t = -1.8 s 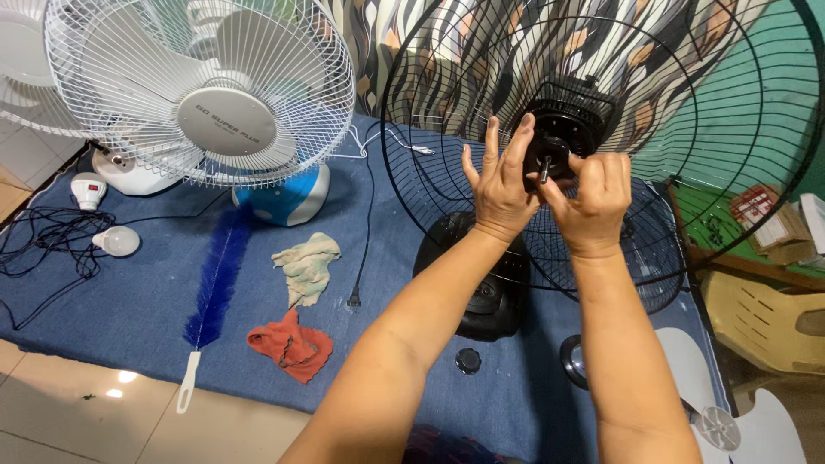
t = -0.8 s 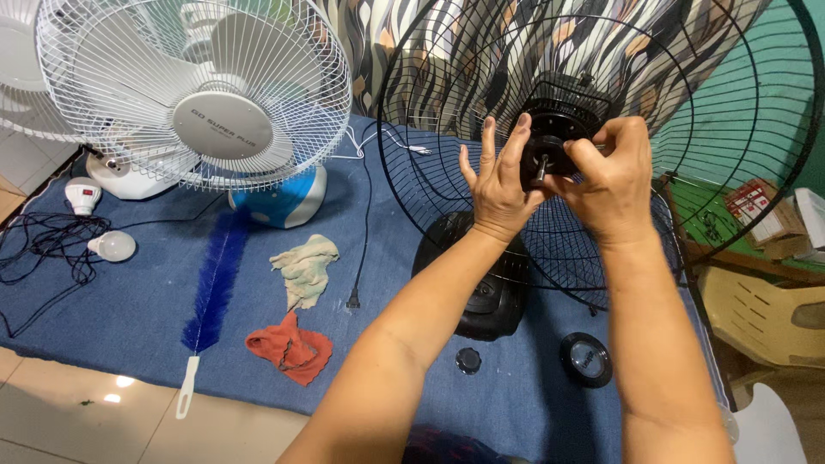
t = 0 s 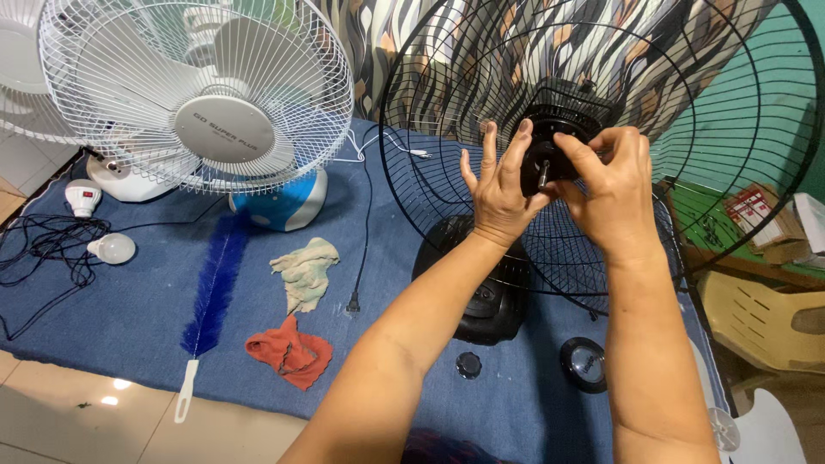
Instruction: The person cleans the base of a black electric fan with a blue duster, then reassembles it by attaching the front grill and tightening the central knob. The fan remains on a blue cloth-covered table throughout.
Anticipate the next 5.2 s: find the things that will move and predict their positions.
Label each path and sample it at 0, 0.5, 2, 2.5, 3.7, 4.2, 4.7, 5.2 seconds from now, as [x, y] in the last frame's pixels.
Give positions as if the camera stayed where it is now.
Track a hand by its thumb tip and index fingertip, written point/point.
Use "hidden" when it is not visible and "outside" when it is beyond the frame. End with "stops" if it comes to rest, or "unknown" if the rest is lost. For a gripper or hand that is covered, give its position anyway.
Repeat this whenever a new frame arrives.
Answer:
left hand: [554, 189]/[525, 138] [552, 173]/[522, 134] [541, 181]/[531, 126] [540, 165]/[529, 112] [527, 163]/[525, 140] [548, 165]/[521, 137] [539, 163]/[521, 143] [557, 173]/[522, 144]
right hand: [557, 186]/[563, 139] [544, 174]/[572, 167] [558, 175]/[561, 134] [543, 174]/[566, 138] [525, 155]/[569, 149] [542, 166]/[582, 154] [537, 161]/[565, 167] [540, 180]/[568, 137]

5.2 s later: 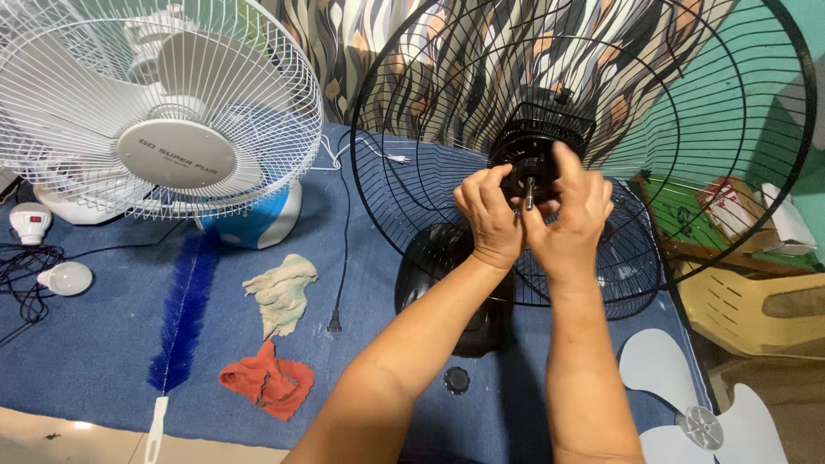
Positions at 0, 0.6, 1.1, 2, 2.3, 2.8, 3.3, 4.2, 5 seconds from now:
left hand: [543, 192]/[506, 165] [519, 188]/[509, 161] [521, 191]/[505, 157] [536, 191]/[515, 156] [548, 188]/[521, 147] [533, 188]/[517, 149] [551, 201]/[498, 174] [502, 188]/[496, 172] [525, 198]/[496, 178]
right hand: [525, 201]/[553, 158] [517, 182]/[558, 168] [537, 199]/[554, 180] [539, 199]/[552, 153] [541, 195]/[567, 147] [536, 191]/[575, 140] [538, 193]/[558, 152] [499, 183]/[553, 186] [527, 197]/[545, 155]

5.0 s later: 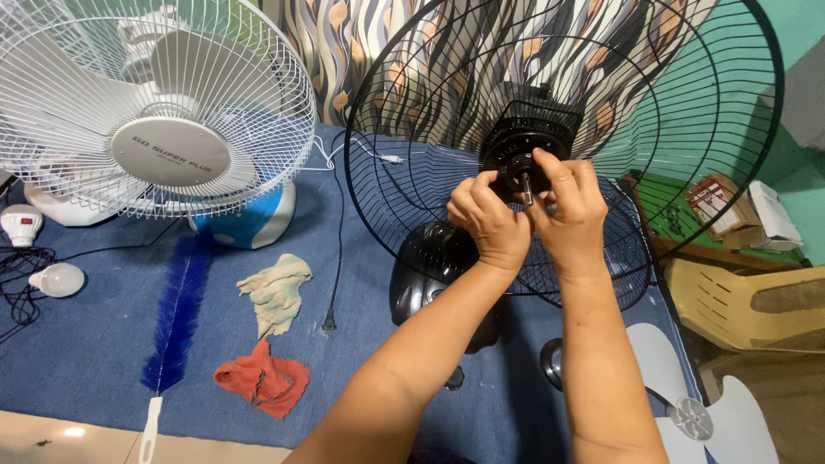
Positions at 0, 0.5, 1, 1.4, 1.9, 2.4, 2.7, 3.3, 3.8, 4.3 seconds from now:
left hand: [520, 193]/[492, 173] [497, 184]/[488, 167] [524, 196]/[494, 173] [503, 191]/[489, 173] [518, 192]/[491, 171] [506, 186]/[492, 170] [498, 185]/[488, 167] [508, 187]/[488, 170] [531, 188]/[488, 169] [526, 182]/[493, 145]
right hand: [522, 191]/[539, 149] [498, 178]/[547, 189] [538, 191]/[538, 148] [493, 183]/[550, 187] [521, 195]/[546, 150] [497, 181]/[553, 174] [495, 180]/[553, 181] [499, 168]/[546, 166] [519, 187]/[554, 166] [526, 191]/[549, 139]

